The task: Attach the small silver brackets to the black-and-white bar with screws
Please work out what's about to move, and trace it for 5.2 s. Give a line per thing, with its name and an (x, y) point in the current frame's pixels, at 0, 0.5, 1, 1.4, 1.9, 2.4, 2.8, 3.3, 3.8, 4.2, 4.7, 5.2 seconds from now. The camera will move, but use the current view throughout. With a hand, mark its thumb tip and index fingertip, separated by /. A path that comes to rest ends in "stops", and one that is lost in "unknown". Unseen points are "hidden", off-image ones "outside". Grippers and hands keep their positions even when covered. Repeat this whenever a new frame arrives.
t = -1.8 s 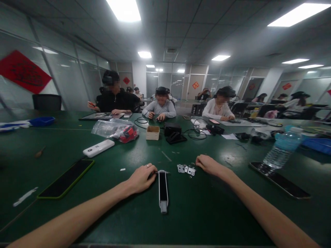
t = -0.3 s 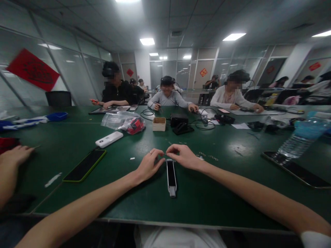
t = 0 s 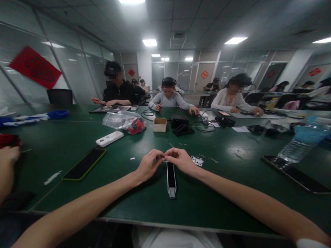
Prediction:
left hand: (163, 158)/(163, 157) (160, 157)/(163, 155) (161, 161)/(162, 160) (162, 162)/(164, 163) (163, 163)/(165, 163) stops
right hand: (164, 158)/(164, 157) (170, 157)/(170, 156) (177, 163)/(175, 161) (176, 164)/(176, 163) (176, 163)/(175, 164) (177, 162)/(177, 162) (218, 158)/(218, 157) (220, 162)/(221, 163) (179, 163)/(177, 163) (178, 161)/(176, 162) (207, 150)/(206, 151) (215, 154)/(213, 154)

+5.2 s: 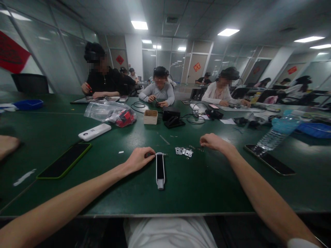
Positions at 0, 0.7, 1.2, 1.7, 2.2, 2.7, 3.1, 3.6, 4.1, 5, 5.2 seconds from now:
right hand: (203, 145)/(201, 145) (204, 152)/(205, 152) (183, 150)/(183, 150) (168, 156)/(166, 154) (166, 157)/(165, 155) (164, 158)/(163, 154) (175, 152)/(172, 148) (190, 158)/(187, 159) (174, 155)/(173, 157) (167, 157)/(165, 155) (166, 157)/(164, 156)

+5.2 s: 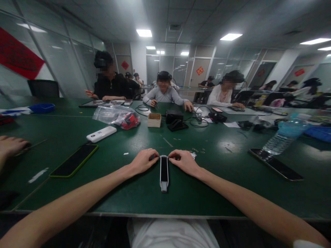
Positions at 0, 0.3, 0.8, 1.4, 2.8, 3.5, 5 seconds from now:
small silver bracket: (192, 156) (192, 156) (192, 156) (193, 149) (211, 151) stops
right hand: (170, 159)/(168, 158) (169, 160)/(167, 157) (188, 143)/(186, 141) (190, 152)/(190, 149) (185, 151)/(183, 151) (170, 156)/(167, 157) (172, 160)/(171, 158)

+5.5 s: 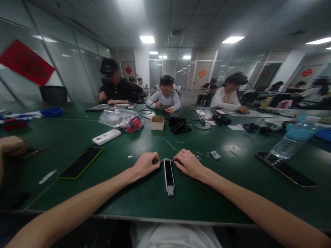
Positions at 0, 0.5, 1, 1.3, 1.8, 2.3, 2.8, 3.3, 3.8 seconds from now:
right hand: (175, 161)/(174, 161) (175, 161)/(174, 161) (176, 161)/(175, 161) (176, 162)/(175, 161) (193, 146)/(191, 146) (207, 151)/(205, 153) (208, 156)/(207, 156) (187, 154)/(187, 154) (177, 160)/(174, 159)

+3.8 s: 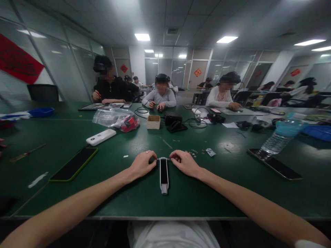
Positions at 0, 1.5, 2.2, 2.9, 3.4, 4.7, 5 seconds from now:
left hand: (155, 161)/(156, 160) (155, 161)/(156, 161) (155, 161)/(156, 161) (155, 161)/(156, 161) (155, 160)/(157, 160) (163, 170)/(163, 165) (165, 171)/(164, 168)
right hand: (172, 159)/(170, 158) (171, 161)/(169, 159) (169, 162)/(168, 159) (179, 153)/(178, 149) (197, 151)/(198, 152) (167, 168)/(166, 168) (166, 168)/(167, 168)

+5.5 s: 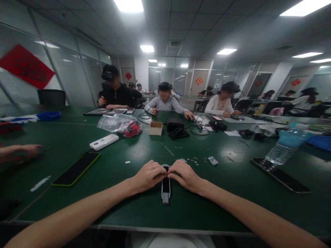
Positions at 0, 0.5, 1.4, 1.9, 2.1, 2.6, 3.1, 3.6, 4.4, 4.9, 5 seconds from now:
black-and-white bar: (166, 185) (166, 185) (166, 183) (166, 183) (166, 183) (166, 183) (166, 183) (166, 184) (169, 186) (179, 187) (178, 182)
left hand: (165, 175)/(166, 176) (155, 166)/(156, 166) (158, 167)/(158, 167) (158, 167)/(160, 166) (158, 168)/(160, 166) (158, 168)/(160, 166) (158, 167)/(160, 167) (159, 168)/(160, 166) (159, 172)/(158, 171) (162, 179)/(162, 182) (162, 179)/(161, 183)
right hand: (169, 176)/(169, 175) (175, 167)/(174, 165) (173, 169)/(173, 169) (173, 169)/(172, 169) (173, 169)/(172, 169) (173, 169)/(172, 169) (173, 169)/(172, 169) (173, 169)/(172, 170) (172, 169)/(170, 170) stops

